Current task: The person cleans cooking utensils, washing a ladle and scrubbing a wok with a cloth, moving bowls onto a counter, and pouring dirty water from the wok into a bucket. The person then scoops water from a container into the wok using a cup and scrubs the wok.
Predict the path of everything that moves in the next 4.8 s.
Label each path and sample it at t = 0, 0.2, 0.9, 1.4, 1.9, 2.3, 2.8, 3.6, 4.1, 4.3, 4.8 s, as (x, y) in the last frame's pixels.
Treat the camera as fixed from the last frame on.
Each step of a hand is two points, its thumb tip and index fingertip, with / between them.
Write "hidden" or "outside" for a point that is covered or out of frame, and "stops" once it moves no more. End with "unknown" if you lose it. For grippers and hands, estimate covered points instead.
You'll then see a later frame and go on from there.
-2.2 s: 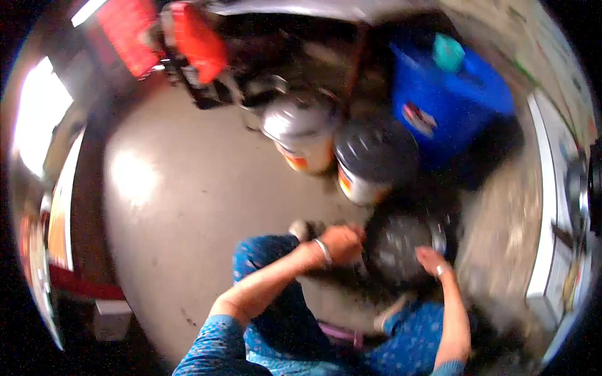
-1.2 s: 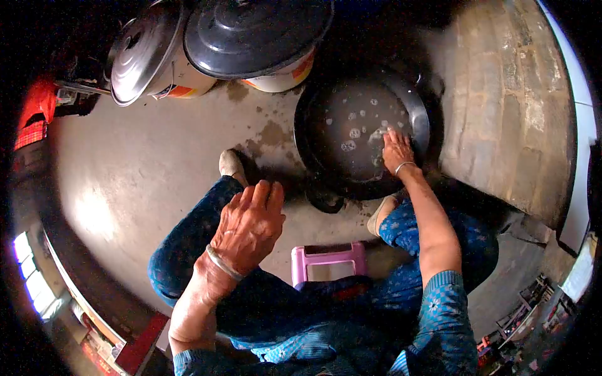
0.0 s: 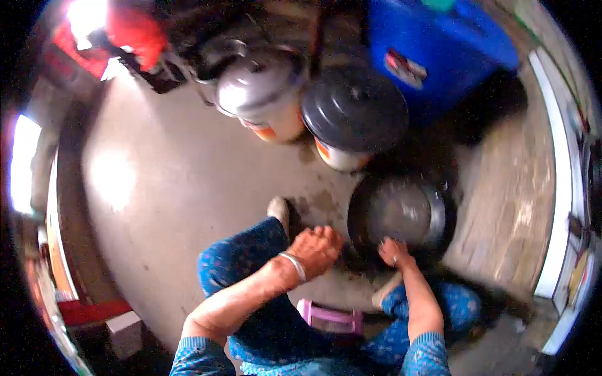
left hand: (329, 251)/(332, 240) (329, 251)/(331, 240) (325, 252)/(327, 243) (324, 251)/(325, 247) (320, 266)/(318, 254) (323, 262)/(324, 252) (322, 258)/(322, 251) (316, 261)/(319, 254) (318, 253)/(318, 248) (318, 251)/(317, 247) (311, 256)/(315, 250)
right hand: (382, 250)/(382, 246) (405, 233)/(407, 234) (438, 218)/(438, 206) (439, 223)/(440, 216) stops

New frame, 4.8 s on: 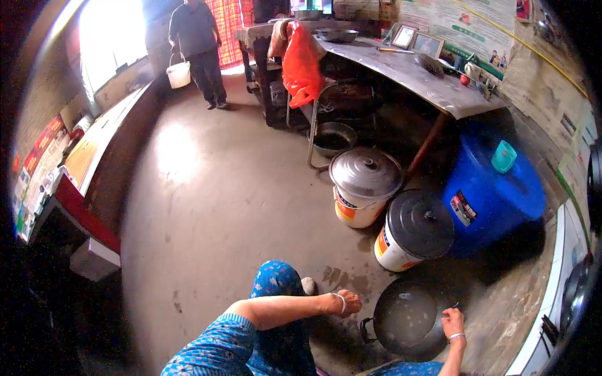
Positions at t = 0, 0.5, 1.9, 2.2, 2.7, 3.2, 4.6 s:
small white plastic bucket: (179, 75) (179, 75) (179, 75) (179, 75) (179, 75) (312, 232) (347, 261)
left hand: (347, 308)/(352, 306) (346, 309)/(351, 307) (343, 311)/(349, 304) (351, 299)/(352, 292) (217, 166)/(195, 159) (274, 206)/(274, 212) (344, 257)/(340, 251)
right hand: (445, 320)/(446, 314) (445, 320)/(446, 315) (445, 321)/(445, 315) (443, 321)/(443, 315) (448, 324)/(449, 318) (448, 323)/(450, 319) (452, 330)/(453, 329)

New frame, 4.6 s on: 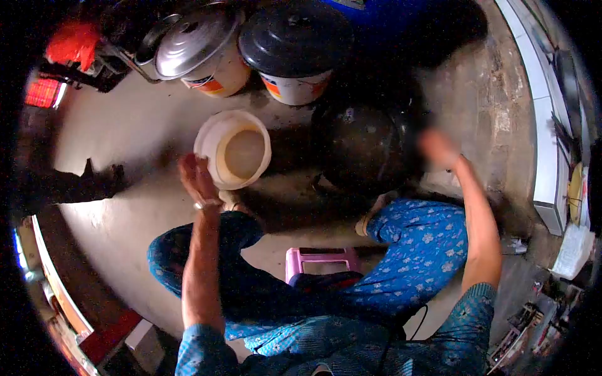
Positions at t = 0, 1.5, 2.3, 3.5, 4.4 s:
black two-handled wok: (362, 144) (352, 144) (316, 159) (273, 159) (253, 141)
left hand: (205, 160)/(199, 156) (283, 182)/(290, 191) (234, 209)/(250, 211) (210, 204)/(217, 204) (231, 198)/(237, 197)
right hand: (422, 145)/(422, 142) (411, 102)/(411, 105) (405, 77)/(405, 83) (354, 50)/(358, 57) (250, 6)/outside

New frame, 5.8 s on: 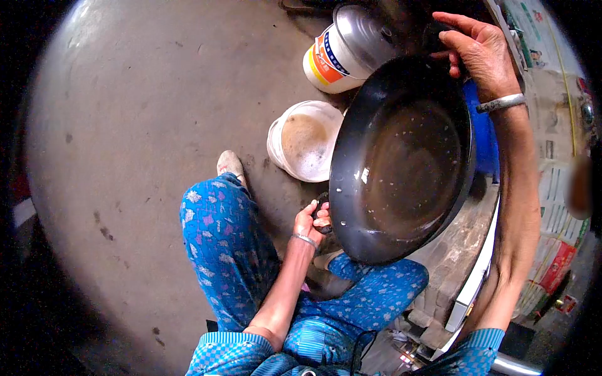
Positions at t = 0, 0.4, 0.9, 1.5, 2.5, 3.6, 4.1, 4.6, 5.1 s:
black two-handled wok: (402, 158) (404, 164) (419, 220) (378, 237) (365, 191) (367, 202) stops
left hand: (316, 200)/(323, 203) (315, 198)/(325, 203) (314, 201)/(327, 210) (327, 211)/(328, 218) (345, 165)/(342, 174) (398, 194)/(396, 184) (407, 206)/(400, 196) (408, 209)/(405, 199) (392, 186)/(388, 176)
right hand: (443, 33)/(434, 17) (462, 55)/(454, 37) (512, 200)/(511, 190) (429, 241)/(429, 241) (398, 211)/(400, 208) (447, 231)/(447, 227) (436, 240)/(436, 235) (500, 180)/(498, 176) (522, 121)/(523, 126)

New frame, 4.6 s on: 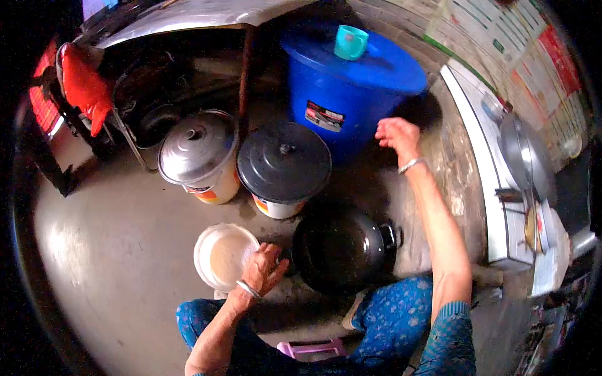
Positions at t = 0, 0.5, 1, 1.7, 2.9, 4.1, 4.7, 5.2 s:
teal plastic cup: (350, 43) (350, 43) (353, 45) (363, 224) (346, 181) (277, 177) (281, 157) (355, 202)
dark round lid with knob: (284, 161) (284, 161) (284, 161) (284, 161) (192, 229) (193, 245) (213, 239) (236, 228)
left hand: (286, 261)/(279, 255) (263, 254)/(258, 248) (266, 253)/(262, 246) (292, 162)/(287, 152) (177, 227)/(172, 220) (174, 246)/(171, 236) (197, 239)/(194, 230) (223, 224)/(220, 216)
right hand: (387, 126)/(383, 124) (358, 45)/(372, 45) (361, 40)/(362, 45) (379, 230)/(383, 237) (364, 194)/(364, 201) (286, 173)/(286, 175) (298, 160)/(300, 165) (372, 204)/(374, 212)

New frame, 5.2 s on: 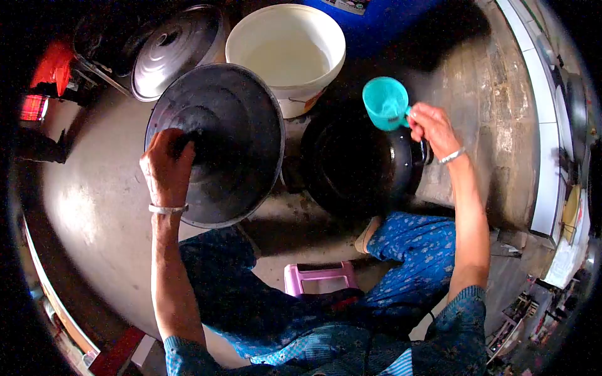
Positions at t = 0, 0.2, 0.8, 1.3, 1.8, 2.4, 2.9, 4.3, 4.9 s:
teal plastic cup: (387, 103) (394, 140) (404, 149) (416, 134) (472, 32) outside outside hidden hidden
dark round lid with knob: (214, 145) (229, 129) (273, 74) (281, 52) (286, 57) stops
left hand: (189, 145)/(183, 134) (204, 125)/(199, 115) (271, 53)/(265, 45) (287, 33)/(283, 22) (271, 52)/(266, 29) (249, 84)/(245, 74) (233, 75)/(230, 69) (295, 156)/(294, 163) (293, 154)/(290, 165)
right hand: (413, 111)/(415, 123) (413, 145)/(416, 154) (418, 157)/(420, 161) (440, 147)/(439, 155) (510, 60)/(508, 67) outside unknown

